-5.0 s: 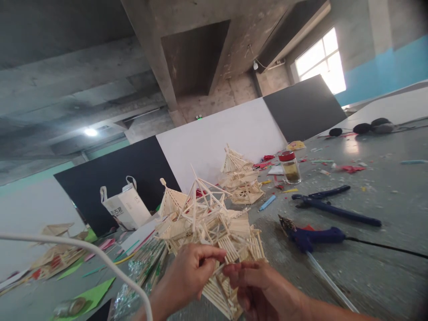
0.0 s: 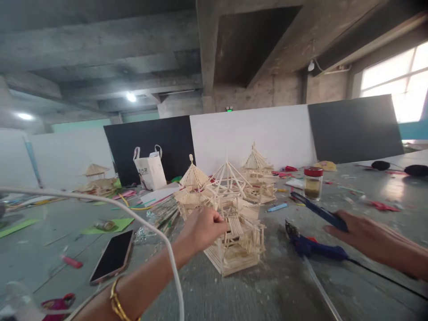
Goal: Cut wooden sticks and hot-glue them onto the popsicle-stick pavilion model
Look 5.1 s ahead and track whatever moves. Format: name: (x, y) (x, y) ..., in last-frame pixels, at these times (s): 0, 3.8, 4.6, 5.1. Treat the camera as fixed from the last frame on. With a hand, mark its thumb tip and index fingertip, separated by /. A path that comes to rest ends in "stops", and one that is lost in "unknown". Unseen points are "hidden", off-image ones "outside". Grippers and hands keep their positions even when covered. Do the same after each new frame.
blue-handled cutting pliers: (320, 211) hidden hidden (215, 268)

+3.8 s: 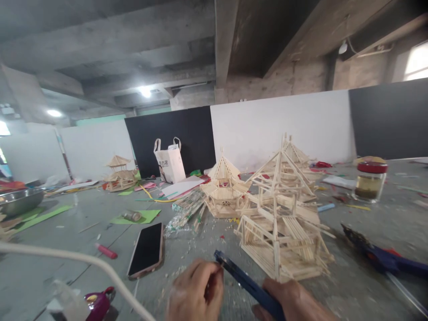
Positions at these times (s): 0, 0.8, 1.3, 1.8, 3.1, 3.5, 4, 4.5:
blue-handled cutting pliers: hidden hidden (245, 267) (247, 263) (240, 255) (215, 258) (213, 272) (213, 272)
short wooden stick: hidden hidden (216, 264) (208, 263) (208, 269) (186, 240) (209, 261) (284, 220)

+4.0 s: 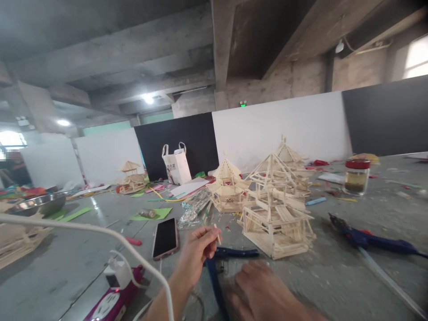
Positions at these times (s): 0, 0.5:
short wooden stick: (218, 235) (272, 204)
left hand: (219, 230)/(220, 239) (278, 206)/(273, 218)
right hand: (235, 297)/(236, 290) (293, 253)/(288, 262)

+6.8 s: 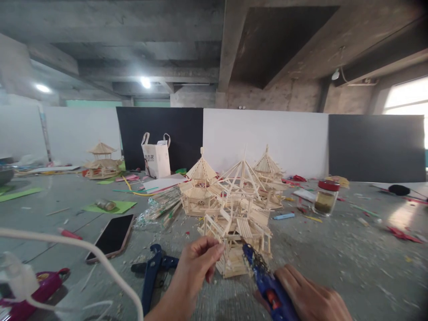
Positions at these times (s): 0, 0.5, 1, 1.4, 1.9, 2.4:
blue hot glue gun: hidden hidden (315, 246) (326, 250) stops
short wooden stick: (221, 242) (228, 220) hidden hidden hidden hidden
left hand: (226, 244)/(221, 257) (230, 222)/(225, 236) (236, 222)/(232, 231) (236, 221)/(229, 230) (235, 219)/(226, 228) (233, 220)/(227, 228)

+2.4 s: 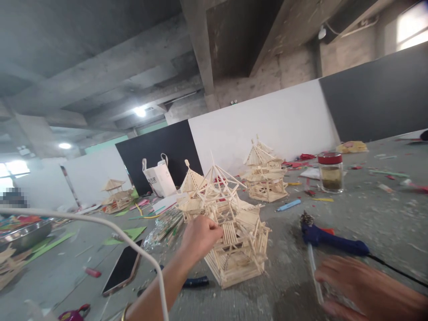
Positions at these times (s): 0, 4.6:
right hand: (332, 303)/(317, 278) outside

